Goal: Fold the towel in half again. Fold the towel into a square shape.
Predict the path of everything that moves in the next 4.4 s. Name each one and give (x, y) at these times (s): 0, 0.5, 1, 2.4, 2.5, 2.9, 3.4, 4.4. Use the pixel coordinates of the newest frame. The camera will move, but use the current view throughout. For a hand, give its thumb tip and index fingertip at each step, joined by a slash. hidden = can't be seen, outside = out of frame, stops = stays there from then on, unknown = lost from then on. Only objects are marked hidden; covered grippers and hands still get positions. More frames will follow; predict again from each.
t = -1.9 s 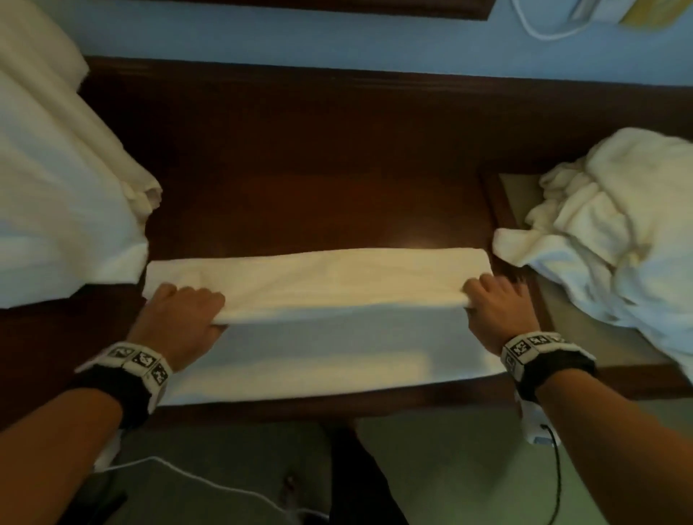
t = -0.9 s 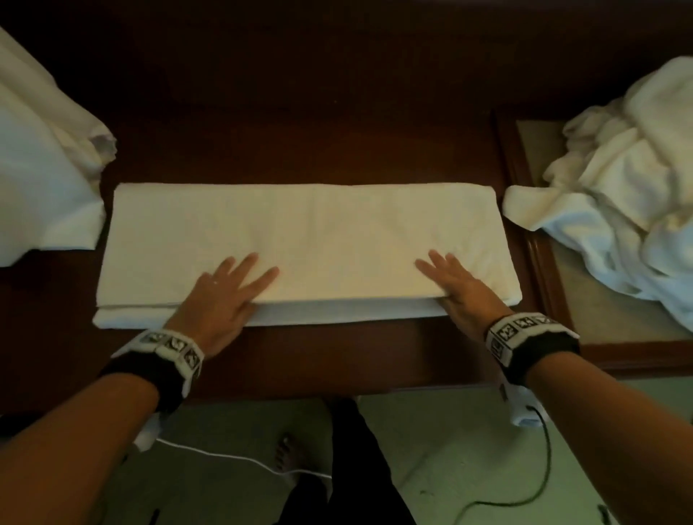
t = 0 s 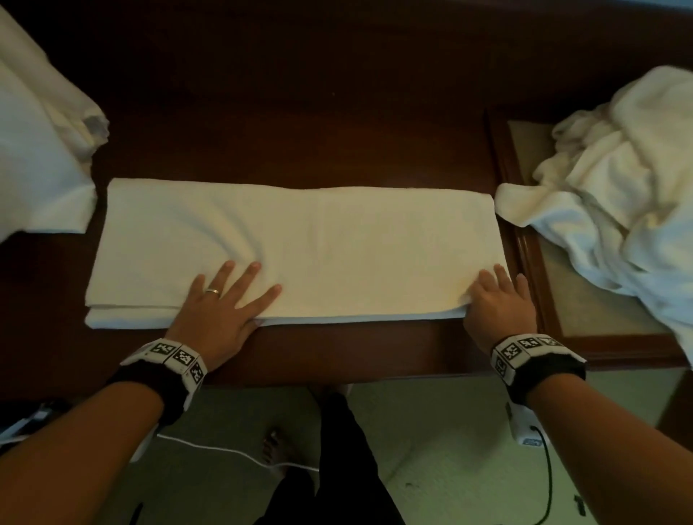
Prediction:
white hotel towel with gold lettering: (298, 252) (313, 251) (308, 261) (297, 267) (295, 265) (283, 264) (286, 268) (440, 202)
left hand: (257, 324)/(270, 290) (133, 320)/(169, 274) (168, 343)/(165, 304) (261, 257)/(259, 211) (238, 251)/(226, 208) (229, 242)/(193, 202) (369, 300)/(347, 255) (355, 278)/(343, 258)
right hand: (479, 307)/(477, 293) (330, 317)/(297, 287) (337, 320)/(297, 292) (304, 270)/(301, 229) (302, 269)/(305, 225) (350, 271)/(358, 229) (475, 271)/(501, 265) (557, 52)/(557, 39)

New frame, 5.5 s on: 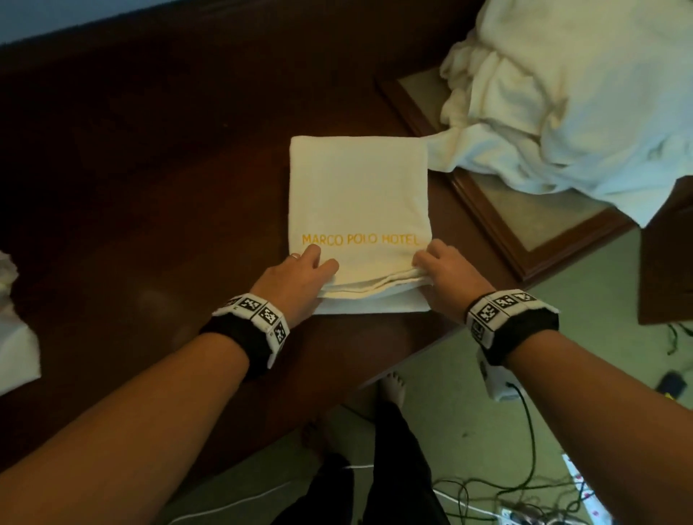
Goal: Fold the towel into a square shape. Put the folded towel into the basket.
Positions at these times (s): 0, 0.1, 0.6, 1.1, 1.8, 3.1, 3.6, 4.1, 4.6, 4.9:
white hotel towel with gold lettering: (360, 222) (360, 220) (359, 227) (361, 232) (365, 231) outside outside outside outside outside
left hand: (319, 291)/(328, 270) (310, 294)/(323, 274) (304, 308)/(314, 292) (318, 262)/(285, 278) (349, 253)/(334, 244) outside outside outside outside outside
right hand: (423, 288)/(416, 268) (430, 288)/(421, 269) (423, 306)/(416, 295) (422, 268)/(440, 275) (403, 256)/(421, 241) outside outside outside outside outside

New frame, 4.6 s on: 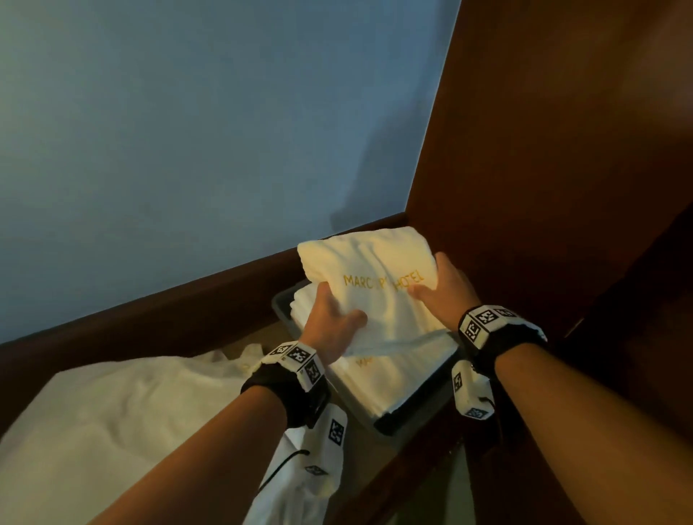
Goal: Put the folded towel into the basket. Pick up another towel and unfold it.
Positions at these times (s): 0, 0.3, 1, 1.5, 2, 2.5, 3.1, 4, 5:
white hotel towel with gold lettering: (374, 290) (433, 256) (440, 293) (405, 294) (409, 302) (413, 309) hidden hidden hidden
white hotel towel with gold lettering: (119, 422) (119, 422) (119, 422) (119, 422) (119, 422) (119, 422) (195, 472) (131, 463) hidden
left hand: (367, 314)/(344, 285) (367, 308)/(348, 289) (374, 346)/(345, 343) (344, 311)/(317, 284) (400, 346)/(355, 316) (390, 381)/(362, 345) (196, 381)/(184, 373) (206, 314)/(222, 310) unknown
right hand: (409, 288)/(426, 273) (402, 277)/(410, 265) (429, 307)/(424, 284) (383, 310)/(355, 278) (401, 328)/(379, 295) (399, 339)/(385, 311) (261, 386)/(282, 380) (238, 272)/(232, 284) unknown

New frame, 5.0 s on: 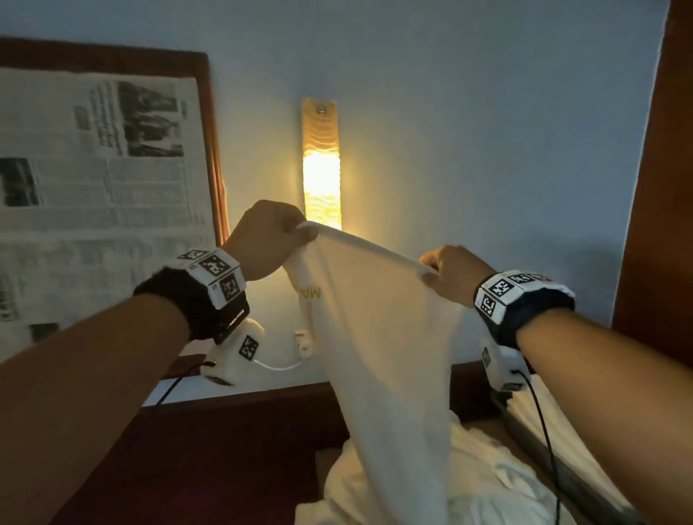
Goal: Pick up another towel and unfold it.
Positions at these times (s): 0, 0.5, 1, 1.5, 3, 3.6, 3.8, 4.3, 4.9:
white hotel towel with gold lettering: (390, 363) (175, 403) (143, 442) (202, 424) (71, 442) (32, 465) (46, 474) (74, 490) outside
left hand: (316, 225)/(309, 240) (112, 303)/(96, 299) (158, 281)/(163, 289) (189, 283)/(181, 301) (49, 239)/(80, 265) (76, 274)/(113, 286) (100, 278)/(145, 294) (56, 274)/(70, 301) (87, 295)/(134, 309)
right hand: (423, 276)/(430, 283) (240, 261)/(228, 259) (159, 269)/(162, 270) (259, 307)/(260, 321) (166, 306)/(177, 332) (111, 257)/(110, 267) (133, 266)/(142, 286) (283, 393)/(272, 406) (163, 312)/(194, 338)

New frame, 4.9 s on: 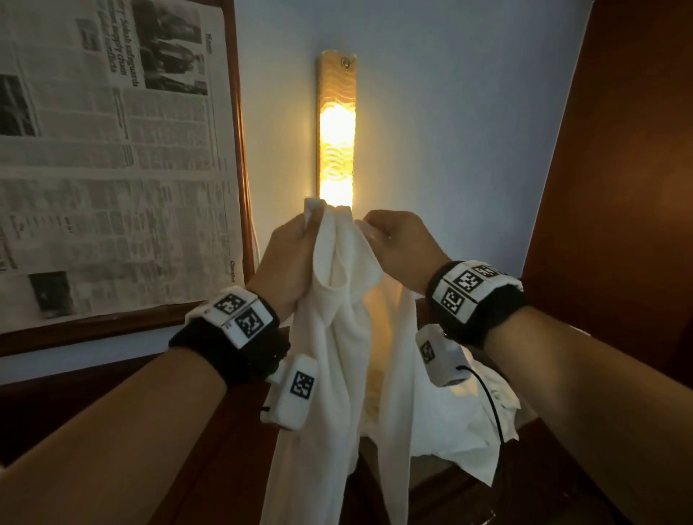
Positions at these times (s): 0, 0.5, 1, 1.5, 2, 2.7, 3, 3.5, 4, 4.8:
white hotel towel with gold lettering: (344, 363) (351, 357) (358, 415) (303, 412) (289, 411) (184, 403) (208, 288) (240, 278) (260, 306) (248, 426)
left hand: (333, 211)/(344, 225) (295, 193)/(327, 207) (306, 250)/(317, 266) (261, 214)/(291, 240) (238, 209)/(248, 218) (137, 112)/(162, 134) (164, 56)/(184, 63) (210, 78)/(221, 93) (239, 114)/(245, 134) (246, 169)/(254, 202)
right hand: (354, 229)/(371, 249) (409, 287)/(418, 305) (343, 266)/(359, 283) (369, 383)/(373, 383) (361, 376)/(359, 378) (226, 113)/(226, 115) (182, 36)/(173, 38) (196, 56)/(172, 49) (236, 77)/(242, 87) (284, 248)/(275, 261)

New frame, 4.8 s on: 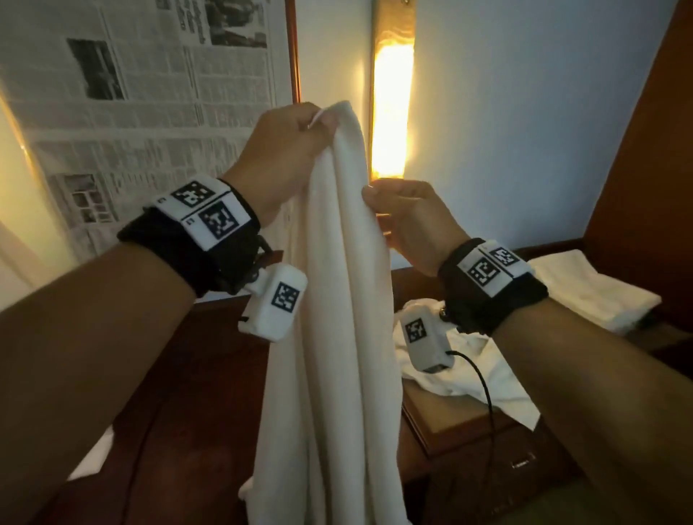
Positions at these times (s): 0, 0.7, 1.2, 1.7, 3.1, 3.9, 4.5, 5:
white hotel towel with gold lettering: (336, 341) (414, 337) (382, 338) (444, 410) (444, 413) (434, 412) (394, 351) (348, 358)
left hand: (333, 114)/(339, 146) (423, 89)/(426, 116) unknown
right hand: (364, 190)/(353, 203) (449, 211)/(432, 213) (484, 370)/(492, 385) (477, 304)/(478, 317) (565, 405)/(566, 412) (413, 236)/(414, 239) (380, 95)/(390, 95) (355, 65)/(366, 69)

